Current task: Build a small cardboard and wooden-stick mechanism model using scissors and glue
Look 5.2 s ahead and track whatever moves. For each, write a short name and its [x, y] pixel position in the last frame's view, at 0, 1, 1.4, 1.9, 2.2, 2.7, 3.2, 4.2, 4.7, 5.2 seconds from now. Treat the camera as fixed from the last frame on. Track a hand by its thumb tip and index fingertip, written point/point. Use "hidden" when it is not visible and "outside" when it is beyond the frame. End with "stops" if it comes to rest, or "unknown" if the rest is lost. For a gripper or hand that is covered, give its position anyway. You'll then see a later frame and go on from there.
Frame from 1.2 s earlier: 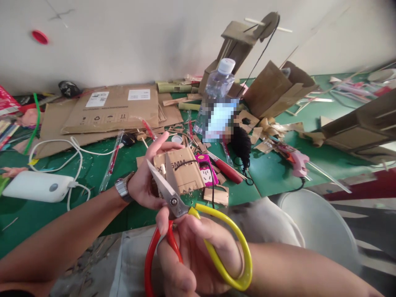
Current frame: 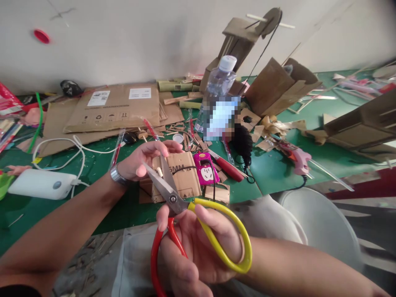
left hand: [135, 178]/[162, 157] [139, 175]/[162, 160] [140, 175]/[163, 160] [140, 173]/[165, 159] [139, 173]/[166, 160] [140, 171]/[165, 157] [138, 169]/[162, 156] [140, 167]/[164, 154] [142, 166]/[163, 155] [144, 170]/[163, 158]
right hand: [189, 198]/[161, 226] [185, 192]/[160, 225] [185, 195]/[162, 227] [188, 202]/[165, 227] [189, 202]/[165, 227] [190, 199]/[155, 227] [190, 194]/[171, 230] [195, 230]/[169, 277] unknown

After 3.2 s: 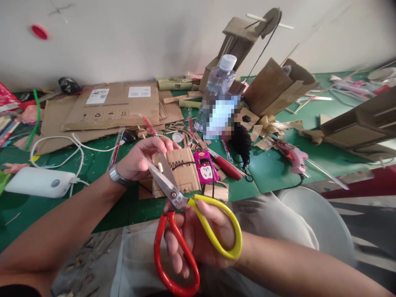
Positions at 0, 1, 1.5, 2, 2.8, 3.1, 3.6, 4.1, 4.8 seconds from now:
red and yellow handled scissors: [180, 206] [176, 208] hidden hidden [175, 205] [170, 211] [169, 207] [177, 199] [182, 194]
small cardboard model with wooden stick: [178, 171] [177, 170] [177, 170] [177, 171] [177, 169] [177, 171] [177, 170] [171, 174] [163, 177]
left hand: [139, 166]/[163, 154] [141, 164]/[165, 152] [143, 163]/[163, 153] [145, 167]/[164, 156] [146, 160]/[164, 152] [150, 162]/[166, 153] [150, 158]/[166, 148] [149, 161]/[164, 149] [144, 162]/[165, 153]
right hand: [190, 192]/[172, 227] [196, 226]/[170, 273] unknown

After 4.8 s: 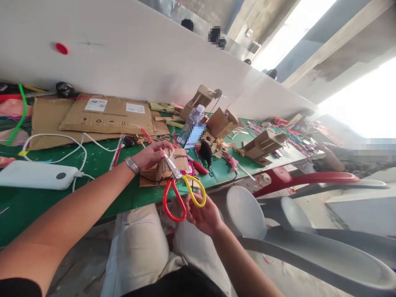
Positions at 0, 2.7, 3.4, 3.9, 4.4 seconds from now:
red and yellow handled scissors: [178, 177] [178, 179] [190, 179] [185, 177] [182, 178]
small cardboard model with wooden stick: [173, 163] [182, 165] [181, 178] [178, 175] [188, 195]
left hand: [166, 153]/[171, 150] [171, 155]/[173, 150] [172, 165]/[166, 155] [172, 162]/[166, 152] [171, 200]/[174, 198]
right hand: [199, 187]/[188, 199] [160, 217]/[160, 210] [198, 197]/[199, 183] [194, 192]/[194, 182] [193, 192]/[192, 181]

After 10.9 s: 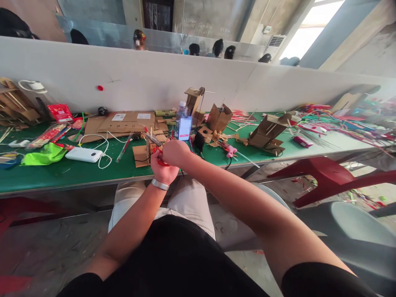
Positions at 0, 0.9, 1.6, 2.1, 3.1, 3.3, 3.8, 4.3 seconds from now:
red and yellow handled scissors: [158, 145] [162, 148] [166, 147] [173, 148] [168, 149] [169, 151] [170, 152] [167, 151]
left hand: [158, 148]/[169, 145] [159, 150]/[144, 135] [159, 147]/[145, 137] [155, 143]/[156, 136] [151, 136]/[155, 136] [152, 136]/[154, 136] [152, 136]/[154, 136] [150, 136]/[151, 138]

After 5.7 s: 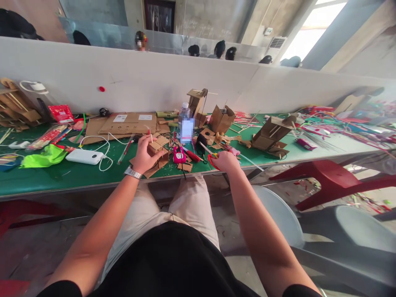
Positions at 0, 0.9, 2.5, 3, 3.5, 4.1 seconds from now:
left hand: [163, 151]/[156, 141] [150, 148]/[147, 139] [149, 150]/[153, 148] [151, 148]/[154, 148] [149, 148]/[153, 145] [149, 147]/[153, 140]
right hand: [210, 158]/[217, 161] [218, 159]/[226, 160] [153, 140]/[154, 142] [152, 146]/[150, 139] unknown

